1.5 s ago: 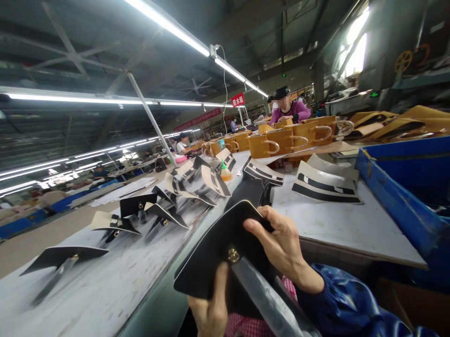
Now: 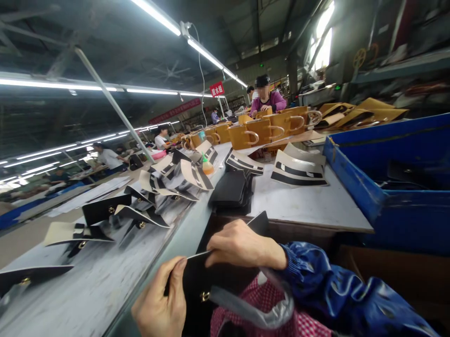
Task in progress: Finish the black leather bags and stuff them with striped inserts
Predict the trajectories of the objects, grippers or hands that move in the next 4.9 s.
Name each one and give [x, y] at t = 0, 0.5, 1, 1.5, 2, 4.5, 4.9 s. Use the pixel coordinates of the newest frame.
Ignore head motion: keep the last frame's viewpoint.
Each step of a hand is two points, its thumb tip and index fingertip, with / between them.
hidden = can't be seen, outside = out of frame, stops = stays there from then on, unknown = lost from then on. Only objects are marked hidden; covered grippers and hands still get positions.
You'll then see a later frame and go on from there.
black leather bag panel with wrapped handle: [219, 276] [231, 274] [350, 145] hidden hidden hidden hidden
black handle panel with striped cream back: [141, 217] [141, 217] [141, 217] [141, 217] [141, 217] hidden [230, 245]
black leather lining sheet: [231, 186] [231, 186] [231, 186] [231, 186] [230, 179] [241, 256] [242, 261]
right hand: [205, 268]/[214, 252] [264, 253]/[265, 251] [395, 144]/[393, 144] [240, 194]/[241, 188] [239, 192]/[241, 188] [232, 214]/[232, 212] [221, 226]/[216, 227]

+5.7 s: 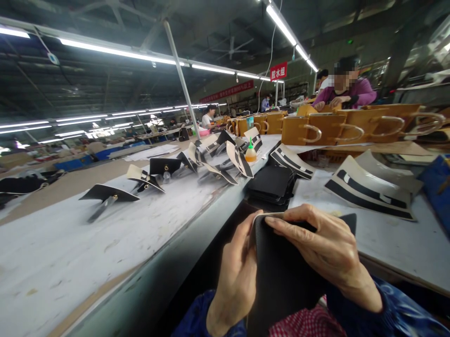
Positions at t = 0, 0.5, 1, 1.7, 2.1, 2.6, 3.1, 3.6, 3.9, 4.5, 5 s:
black handle panel with striped cream back: [285, 267] [287, 269] [279, 271] [277, 259] [271, 250] [279, 246] [287, 235] [267, 208] [266, 218] [278, 241] [292, 229]
black leather lining sheet: [292, 273] [294, 276] [284, 276] [280, 265] [271, 252] [282, 252] [289, 248] [261, 226] [264, 229] [279, 246] [294, 234]
left hand: [258, 238]/[258, 214] [250, 235]/[258, 214] [249, 227]/[254, 226] [241, 234]/[247, 230] [234, 237]/[240, 229] [246, 246]/[257, 230] [245, 226]/[250, 210] [229, 221]/[234, 218] [231, 227]/[234, 225] [240, 234]/[250, 227] [249, 225]/[256, 221]
right hand: [284, 223]/[266, 222] [283, 225]/[268, 222] [269, 228]/[256, 222] [273, 218]/[277, 218] [271, 214]/[273, 213] [273, 215]/[264, 218] [260, 217]/[256, 224] [293, 214]/[293, 211] [301, 202]/[303, 210] [319, 204]/[326, 207] [323, 208]/[329, 207]

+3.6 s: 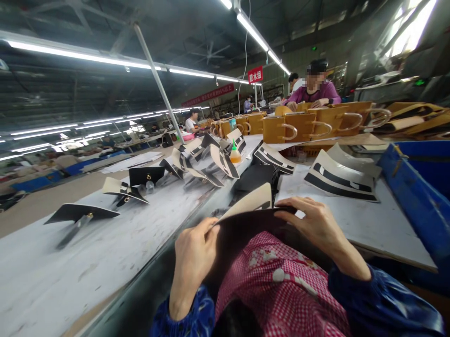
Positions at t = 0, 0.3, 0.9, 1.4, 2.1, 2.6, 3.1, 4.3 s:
black handle panel with striped cream back: [250, 208] [248, 218] [262, 240] [274, 225] [273, 238] [275, 241] [271, 242] [274, 248]
black leather lining sheet: [246, 227] [248, 229] [263, 244] [276, 230] [277, 242] [279, 244] [277, 245] [278, 251]
left hand: [214, 226]/[220, 222] [215, 232]/[220, 229] [225, 238]/[234, 229] [234, 227]/[240, 222] [249, 226]/[257, 217] [259, 223]/[269, 212] [261, 221]/[272, 209] [270, 225]/[264, 211]
right hand: [274, 210]/[274, 208] [280, 198]/[283, 206] [295, 198]/[302, 201] [298, 201]/[304, 200] [301, 199]/[306, 205] [295, 204]/[302, 215] [285, 211]/[289, 218] [284, 211]/[291, 222]

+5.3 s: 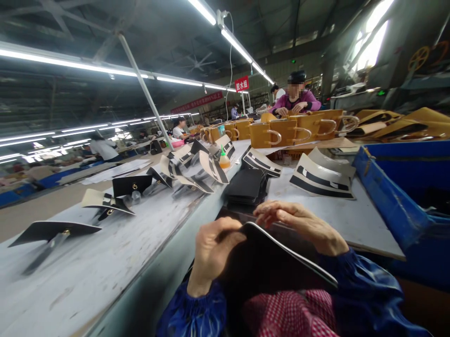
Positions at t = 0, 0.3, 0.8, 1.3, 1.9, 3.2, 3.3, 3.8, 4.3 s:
black handle panel with striped cream back: [271, 255] [253, 276] [242, 242] [237, 248] [228, 247] [233, 247] [232, 249] [235, 253] [231, 247]
black leather lining sheet: [267, 264] [245, 279] [242, 242] [237, 248] [228, 247] [233, 247] [232, 249] [235, 253] [231, 247]
left hand: [247, 231]/[246, 233] [236, 222]/[237, 227] [208, 241]/[209, 221] [222, 235]/[219, 250] [217, 244]/[218, 234] [215, 257]/[210, 248] [214, 255]/[209, 248] [216, 251]/[215, 238] [207, 257]/[208, 252]
right hand: [271, 212]/[256, 216] [240, 243]/[235, 241] [258, 212]/[264, 219] [236, 216]/[239, 220] [239, 202]/[243, 209] [237, 229]/[254, 232] [237, 232]/[253, 232] [244, 220]/[256, 230] [239, 224]/[247, 230]

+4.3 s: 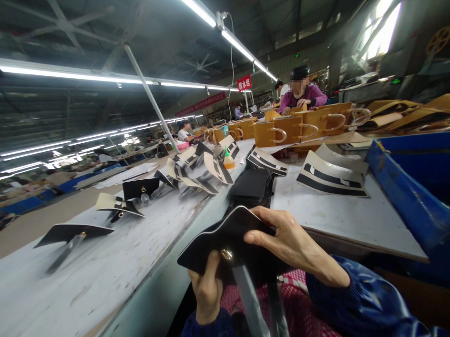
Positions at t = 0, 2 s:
left hand: [213, 258]/[214, 253] [178, 236]/[176, 230]
right hand: [242, 226]/[252, 232] [392, 159]/[364, 165]

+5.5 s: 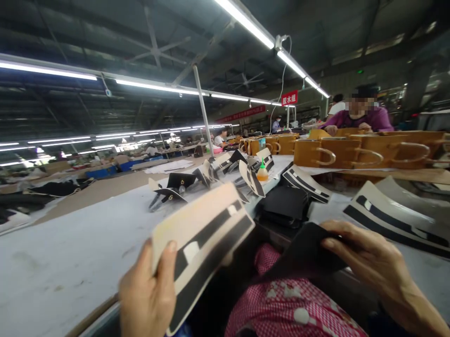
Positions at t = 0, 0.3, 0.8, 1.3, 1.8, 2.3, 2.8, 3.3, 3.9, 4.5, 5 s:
black handle panel with striped cream back: [200, 245] [284, 262] [295, 289] [299, 298] [301, 299] [300, 298] [292, 299] [287, 293] [285, 284] [278, 276] [281, 273]
black leather lining sheet: [302, 255] [315, 289] [303, 299] [306, 307] [307, 306] [305, 305] [299, 306] [294, 298] [290, 292] [282, 281] [286, 278]
left hand: [190, 241]/[191, 242] [249, 242]/[256, 247] [269, 251]/[269, 233] [272, 258]/[270, 231] [270, 260]/[276, 233] [268, 258]/[276, 233] [267, 250]/[273, 247] [259, 248]/[266, 249] [254, 253]/[264, 249] [254, 255]/[263, 246] [262, 263]/[272, 247]
right hand: [319, 236]/[313, 231] [294, 239]/[289, 242] [293, 253]/[282, 246] [294, 253]/[276, 245] [293, 255]/[277, 247] [291, 258]/[274, 247] [284, 254]/[267, 247] [276, 254]/[263, 244] [283, 241]/[288, 238] [285, 234]/[286, 232] [284, 235]/[277, 237]

